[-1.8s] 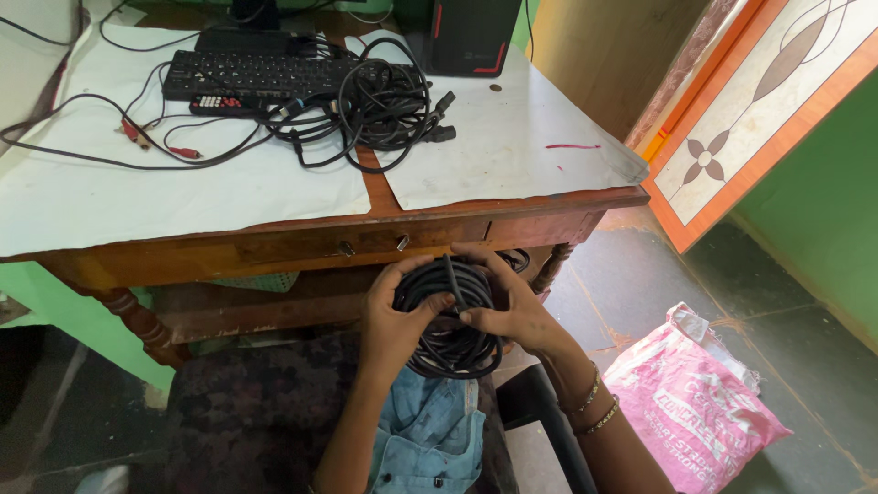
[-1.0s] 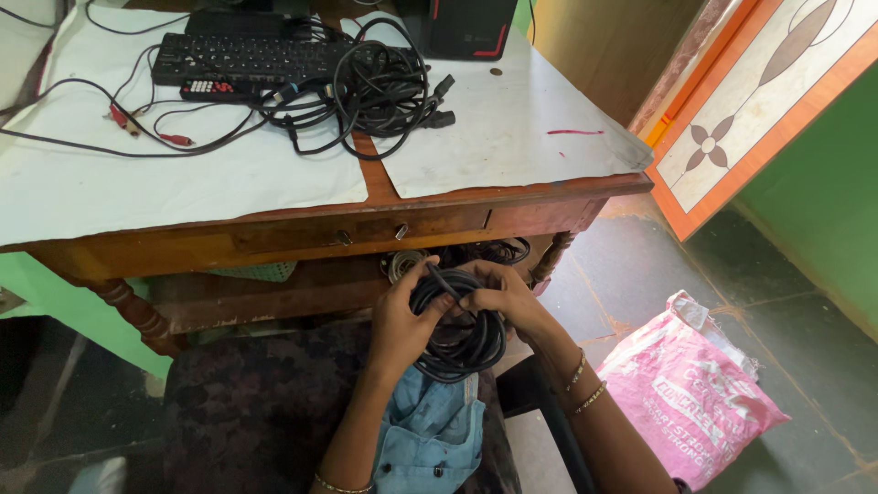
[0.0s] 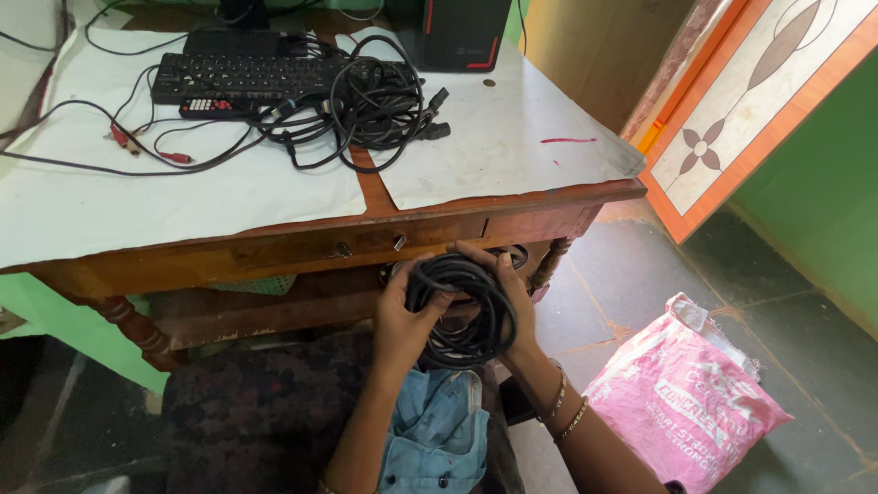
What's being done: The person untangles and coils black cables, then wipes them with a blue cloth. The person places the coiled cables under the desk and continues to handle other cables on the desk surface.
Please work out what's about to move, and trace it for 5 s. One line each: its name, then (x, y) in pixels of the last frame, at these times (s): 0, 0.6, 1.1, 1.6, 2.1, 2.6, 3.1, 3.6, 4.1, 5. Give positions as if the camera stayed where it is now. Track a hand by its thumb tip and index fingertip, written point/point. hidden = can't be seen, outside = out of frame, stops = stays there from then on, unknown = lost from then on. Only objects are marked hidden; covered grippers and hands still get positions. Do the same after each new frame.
coiled black cable: (461, 310) (471, 320) (469, 314) (474, 327) (458, 294) (482, 269) (500, 251) (483, 257) (471, 253) (461, 246)
left hand: (450, 289)/(434, 258) (452, 304)/(447, 289) (449, 299)/(448, 294) (457, 306)/(455, 305) (436, 289)/(433, 282) (433, 287)/(441, 277) (461, 305)/(434, 262) (451, 321)/(430, 280) (443, 308)/(423, 270) (438, 308)/(419, 274)
right hand: (509, 255)/(459, 247) (499, 256)/(454, 256) (517, 255)/(469, 258) (489, 262)/(468, 285) (470, 289)/(458, 278) (498, 281)/(483, 273) (523, 270)/(515, 268) (516, 279)/(512, 277) (495, 273)/(496, 273) (464, 263)/(490, 266)

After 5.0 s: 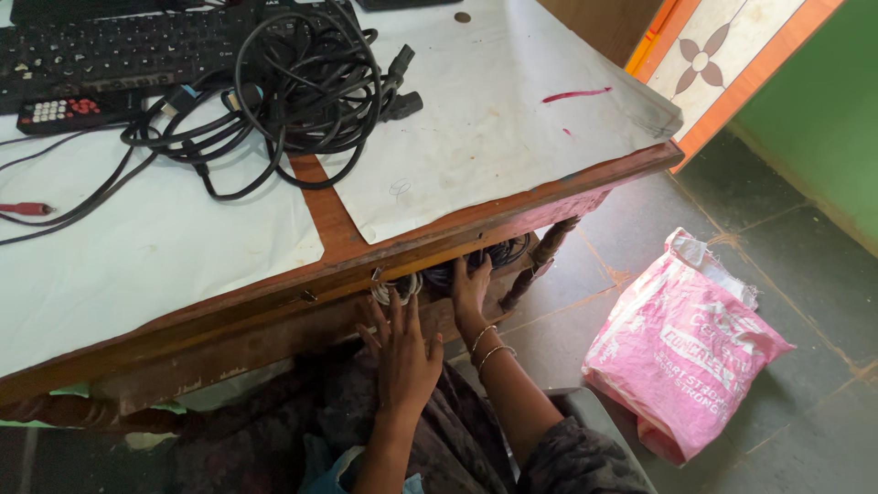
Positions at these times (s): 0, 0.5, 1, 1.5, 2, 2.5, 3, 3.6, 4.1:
tangled black power cables: (314, 92) (314, 92) (314, 92) (314, 92) (314, 92) (334, 112) (364, 148) (304, 58) (309, 64)
left hand: (439, 335)/(410, 295) (442, 332)/(412, 293) (433, 330)/(423, 294) (335, 259)/(300, 214) (318, 232)/(292, 166) (340, 245)/(284, 196) (352, 259)/(311, 230) (264, 141)/(222, 87) (269, 143)/(249, 87)
right hand: (459, 256)/(489, 252) (462, 281)/(489, 277) (472, 302)/(501, 278) (394, 257)/(420, 198) (308, 195)/(317, 135) (331, 214)/(348, 182) (376, 266)/(400, 236) (298, 118)/(312, 76) (306, 134)/(302, 71)

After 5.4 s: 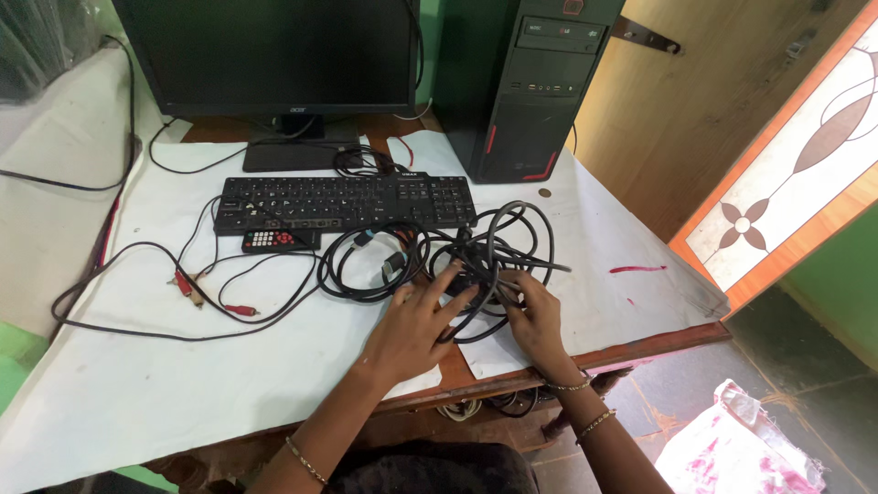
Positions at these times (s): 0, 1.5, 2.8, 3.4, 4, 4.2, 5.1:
left hand: (451, 339)/(471, 288) (449, 317)/(436, 295) (454, 323)/(433, 307) (452, 324)/(432, 305) (450, 319)/(428, 308) (444, 311)/(423, 304) (404, 297)/(398, 271)
right hand: (508, 300)/(500, 275) (511, 307)/(514, 282) (546, 247)/(553, 245) (481, 328)/(478, 271) (500, 252)/(510, 258) (541, 240)/(540, 250) (587, 232)/(586, 222)

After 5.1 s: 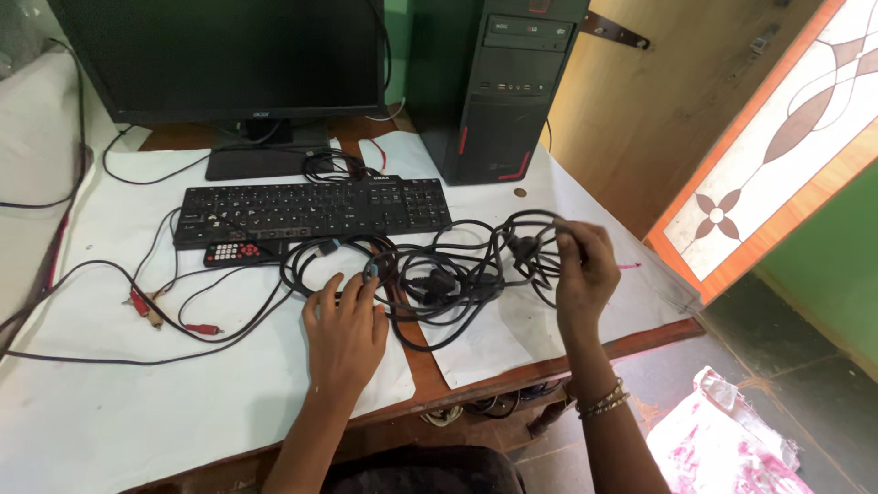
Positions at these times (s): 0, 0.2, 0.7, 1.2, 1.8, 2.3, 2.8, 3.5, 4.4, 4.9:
tangled black power cables: (483, 272) (491, 274) (488, 276) (484, 278) (486, 280) (490, 281) (484, 285) (496, 282) stops
left hand: (378, 308)/(371, 282) (368, 310)/(353, 275) (357, 310)/(339, 270) (386, 329)/(390, 285) (404, 317)/(392, 281) (422, 330)/(419, 293) (423, 333)/(420, 297) (520, 292)/(515, 270) (447, 272)/(450, 270) (495, 276)/(476, 274)
right hand: (561, 235)/(559, 225) (597, 218)/(593, 212) (606, 238)/(603, 232) (471, 286)/(461, 265) (475, 307)/(470, 280) (443, 340)/(428, 323) (498, 295)/(533, 246) (531, 296)/(542, 268) (559, 289)/(539, 278) (555, 292)/(541, 277)

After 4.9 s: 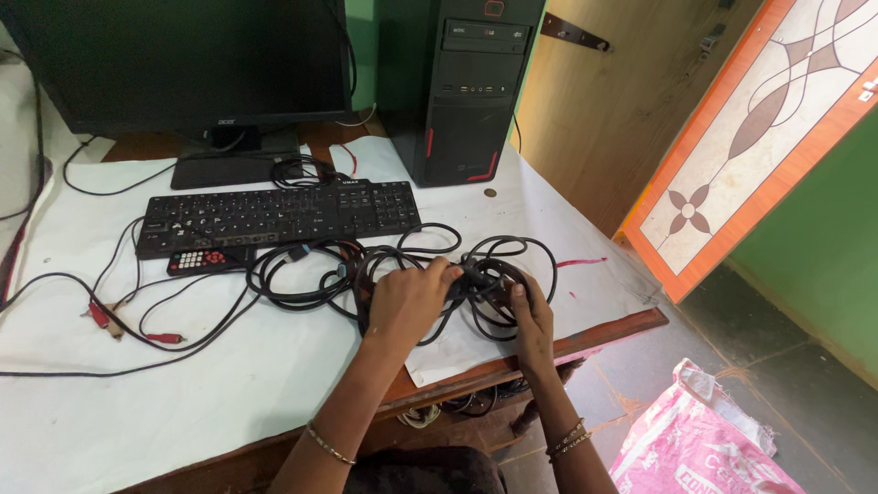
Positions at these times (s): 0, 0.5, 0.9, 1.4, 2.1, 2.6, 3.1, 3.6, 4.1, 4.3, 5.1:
tangled black power cables: (466, 284) (466, 288) (464, 290) (463, 302) (462, 343) (465, 384) (489, 422) (498, 451) (490, 412) (478, 382) (464, 346)
left hand: (459, 272)/(441, 272) (470, 309)/(461, 302) (453, 305)/(465, 310) (390, 369)/(421, 355) outside/(277, 483) outside/(324, 489) outside outside outside/(434, 479) (401, 481)/(400, 470) (250, 489)/(245, 485)
right hand: (519, 286)/(506, 273) (504, 287)/(499, 279) (502, 288)/(493, 285) (526, 288)/(524, 272) (514, 341)/(550, 303) outside/(433, 471) outside/(448, 446) outside/(527, 473) (525, 470)/(527, 445) (508, 432)/(507, 416) (447, 422)/(448, 411)

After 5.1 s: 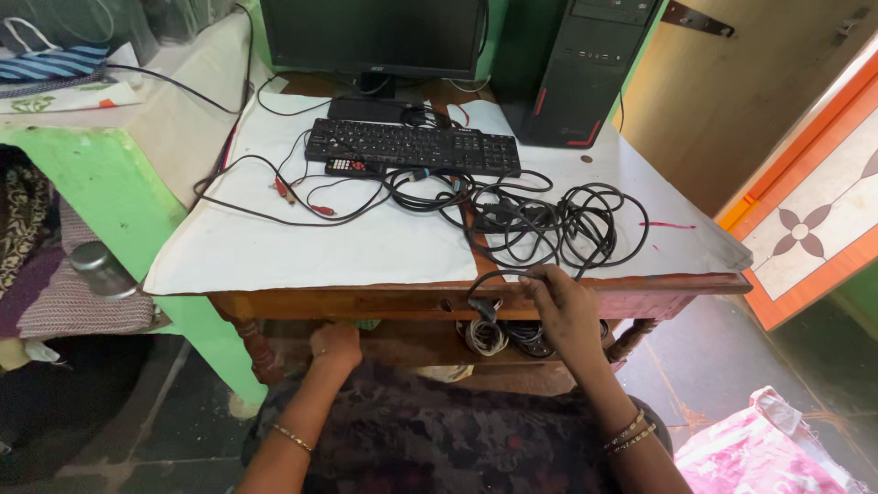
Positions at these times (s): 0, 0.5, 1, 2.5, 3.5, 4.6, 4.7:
tangled black power cables: (551, 226) (559, 239) (573, 236) (572, 246) (578, 238) (569, 239) (568, 239)
left hand: (349, 349)/(344, 348) (360, 347)/(350, 344) (399, 339)/(399, 334) (508, 340)/(507, 326) (398, 328)/(392, 368) (522, 317)/(528, 303) (515, 323)/(521, 308)
right hand: (529, 280)/(530, 277) (543, 289)/(545, 287) (569, 307)/(568, 301) (565, 289)/(562, 279) (541, 274)/(537, 260) (561, 296)/(568, 269) (556, 291)/(570, 277)

